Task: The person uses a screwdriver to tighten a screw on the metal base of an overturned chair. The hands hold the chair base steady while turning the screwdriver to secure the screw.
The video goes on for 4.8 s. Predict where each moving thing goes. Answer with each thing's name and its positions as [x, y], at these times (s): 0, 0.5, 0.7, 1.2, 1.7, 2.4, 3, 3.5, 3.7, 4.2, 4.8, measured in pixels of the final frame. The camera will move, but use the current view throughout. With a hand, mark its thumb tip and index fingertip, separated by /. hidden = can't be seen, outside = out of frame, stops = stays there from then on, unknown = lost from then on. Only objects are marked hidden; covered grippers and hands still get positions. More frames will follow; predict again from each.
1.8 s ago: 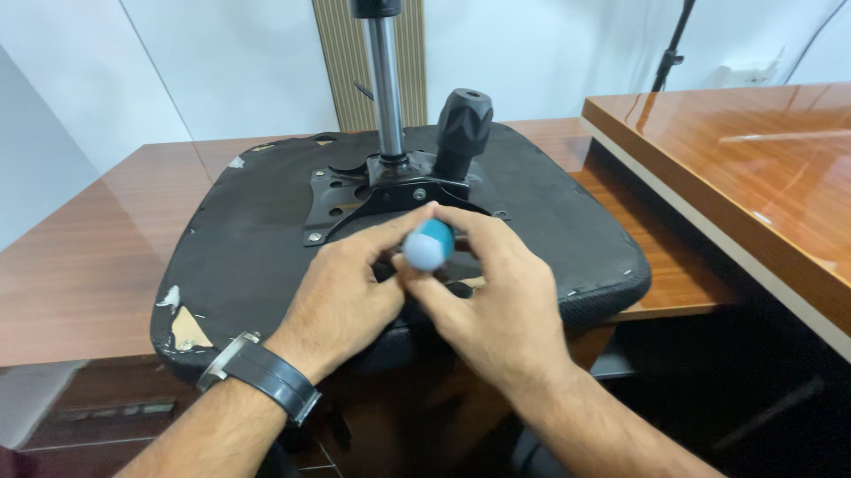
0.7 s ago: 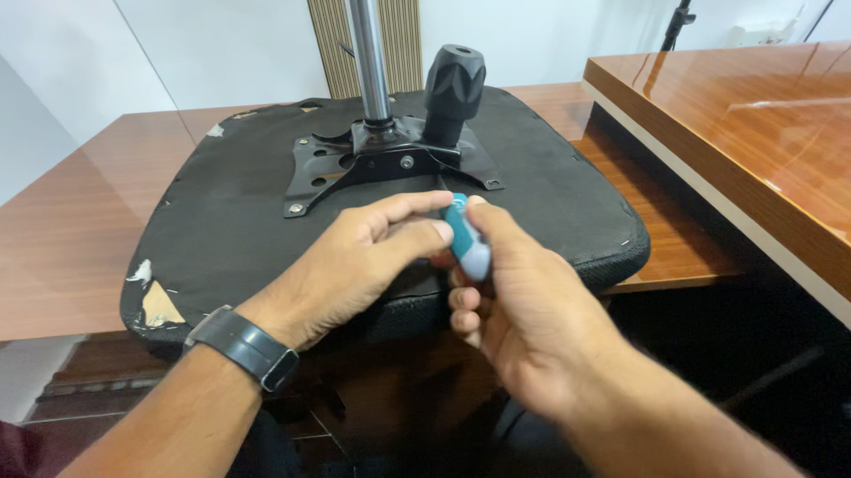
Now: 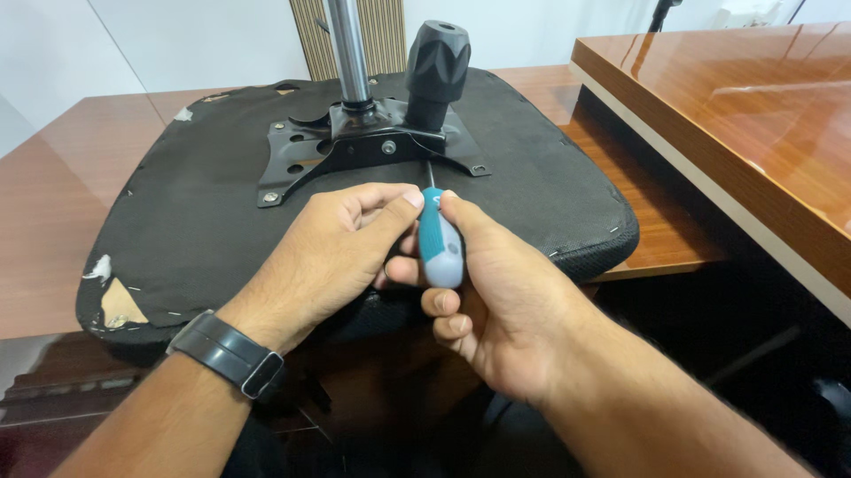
teal and grey screwdriver: [437, 230] [414, 242] [412, 250] [415, 232] [398, 223] [409, 220] [407, 236] [405, 225] [422, 212] [388, 230] [398, 232]
left hand: [412, 196]/[434, 202] [408, 189]/[415, 184] [412, 199]/[407, 178] [409, 178]/[411, 175] [399, 154]/[398, 216] [388, 156]/[397, 220] [397, 174]/[400, 234] [381, 152]/[390, 220] [388, 163]/[392, 229] [382, 158]/[392, 223] [387, 157]/[382, 229]
right hand: [442, 195]/[415, 241] [416, 214]/[399, 264] [415, 215]/[403, 270] [382, 198]/[381, 252] [375, 153]/[364, 221] [401, 170]/[383, 206] [410, 187]/[388, 209] [386, 175]/[386, 196] [420, 178]/[414, 207] [396, 180]/[390, 203] [392, 170]/[403, 202]

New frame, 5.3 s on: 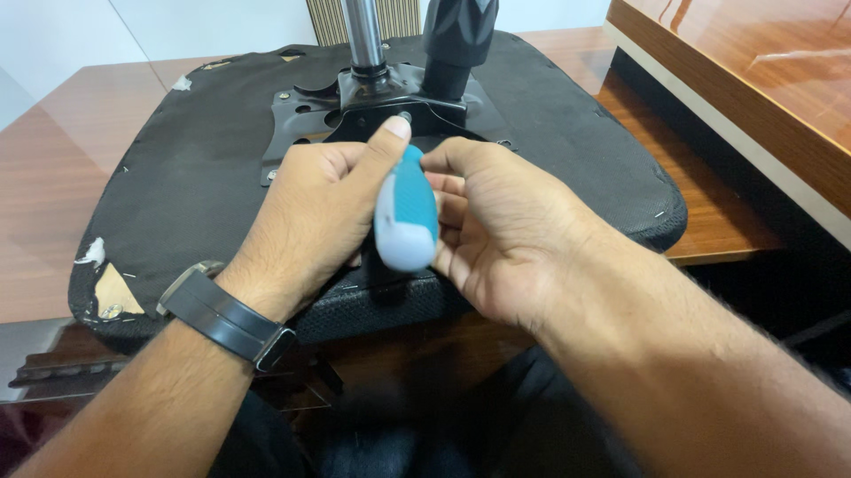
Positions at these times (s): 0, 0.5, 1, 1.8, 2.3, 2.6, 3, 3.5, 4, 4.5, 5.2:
teal and grey screwdriver: [406, 202] [407, 206] [414, 205] [411, 216] [402, 222] [404, 226] [386, 235] [394, 219] [430, 212] [431, 207] [449, 206]
left hand: [394, 126]/[404, 204] [398, 131]/[401, 211] [393, 131]/[399, 211] [403, 139]/[392, 218] [386, 133]/[389, 216] [392, 139]/[385, 206] [393, 145]/[389, 217] [401, 127]/[413, 200] [409, 155]/[414, 201] [414, 152]/[409, 220] [416, 150]/[414, 216]
right hand: [418, 150]/[401, 181] [407, 155]/[401, 175] [417, 150]/[411, 182] [420, 174]/[415, 183] [395, 157]/[396, 187] [401, 161]/[400, 186] [354, 182]/[371, 217] [384, 163]/[382, 199] [420, 151]/[418, 185] [425, 158]/[417, 185] [450, 155]/[429, 188]

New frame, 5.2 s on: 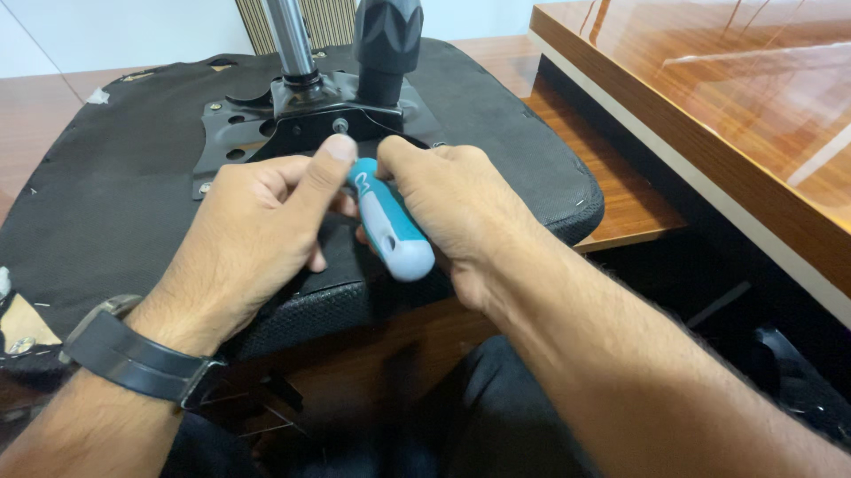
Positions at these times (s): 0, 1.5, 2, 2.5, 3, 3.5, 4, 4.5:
teal and grey screwdriver: [382, 210] [377, 203] [373, 212] [366, 202] [365, 202] [374, 199] stops
left hand: [343, 155]/[350, 222] [397, 257]/[369, 224] [399, 256]/[375, 212] [398, 270]/[350, 145] [395, 272]/[326, 123] [409, 293]/[329, 120] [399, 272]/[312, 114] [391, 271]/[311, 112]
right hand: [377, 159]/[359, 193] [360, 150]/[357, 195] [360, 167]/[369, 209] [357, 157]/[363, 206] [350, 154]/[355, 198] [360, 146]/[352, 184] [358, 151]/[352, 194] [369, 164]/[359, 208]

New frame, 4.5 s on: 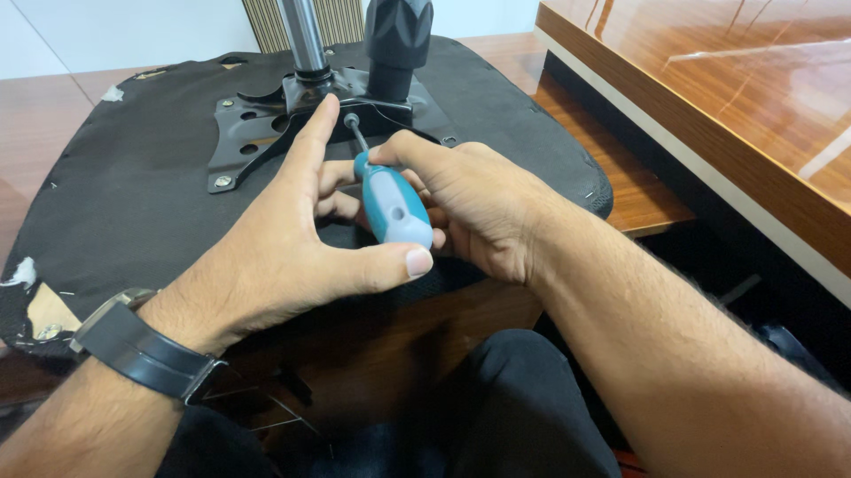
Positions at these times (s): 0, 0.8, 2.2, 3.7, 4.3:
left hand: [404, 261]/[321, 107] [412, 259]/[317, 102] [417, 286]/[316, 104] [409, 260]/[318, 102] [410, 256]/[318, 103]
right hand: [380, 157]/[370, 201] [353, 149]/[355, 201] [352, 155]/[348, 188] [352, 159]/[353, 196] [371, 152]/[368, 190]

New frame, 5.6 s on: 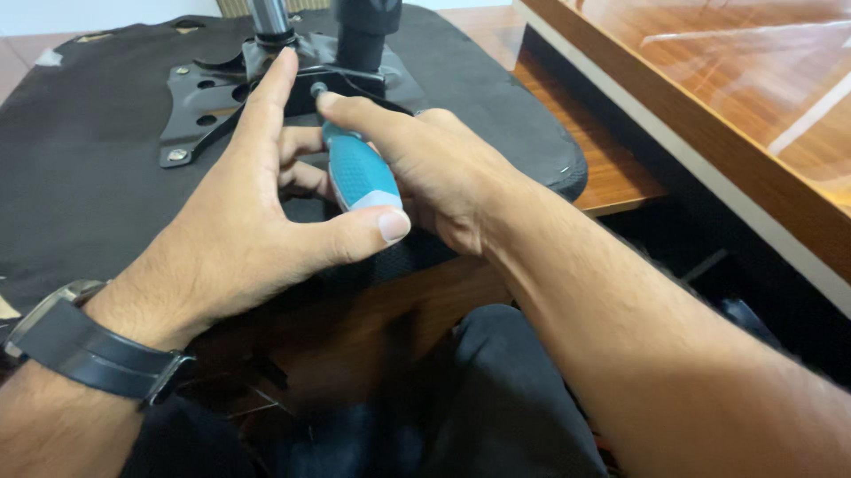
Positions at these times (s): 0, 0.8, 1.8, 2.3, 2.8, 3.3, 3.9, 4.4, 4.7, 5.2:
teal and grey screwdriver: [356, 166] [370, 184] [356, 167] [359, 165] [364, 171] [362, 174] [364, 177] [358, 176] [358, 173] [353, 181]
left hand: [380, 227]/[276, 61] [399, 241]/[287, 67] [406, 263]/[302, 56] [398, 246]/[294, 67] [389, 238]/[287, 67] [397, 241]/[300, 73] [402, 241]/[295, 62] [397, 240]/[295, 60] [397, 240]/[303, 68] [395, 234]/[298, 70]
right hand: [334, 106]/[326, 159] [340, 133]/[344, 169] [351, 106]/[336, 166] [350, 104]/[338, 162] [342, 121]/[332, 164] [341, 114]/[327, 159] [328, 111]/[330, 171] [349, 124]/[339, 165] [347, 113]/[331, 160] [331, 132]/[338, 188]

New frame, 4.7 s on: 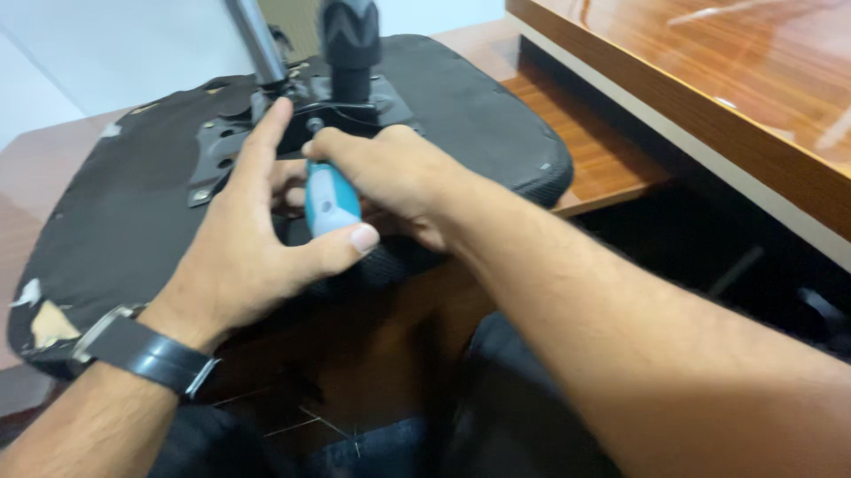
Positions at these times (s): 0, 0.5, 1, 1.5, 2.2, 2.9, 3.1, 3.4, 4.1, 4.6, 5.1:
teal and grey screwdriver: [328, 191] [325, 199] [327, 201] [333, 204] [336, 200] [341, 193] [341, 196] [339, 187] [348, 197] [342, 200] [344, 186]
right hand: [311, 141]/[309, 183] [296, 159]/[319, 207] [301, 173]/[330, 206] [303, 168]/[322, 195] [303, 164]/[323, 199] [304, 152]/[321, 194] [311, 161]/[332, 189] [309, 140]/[328, 187] [312, 168]/[321, 194] [315, 166]/[339, 190] [328, 139]/[319, 183]

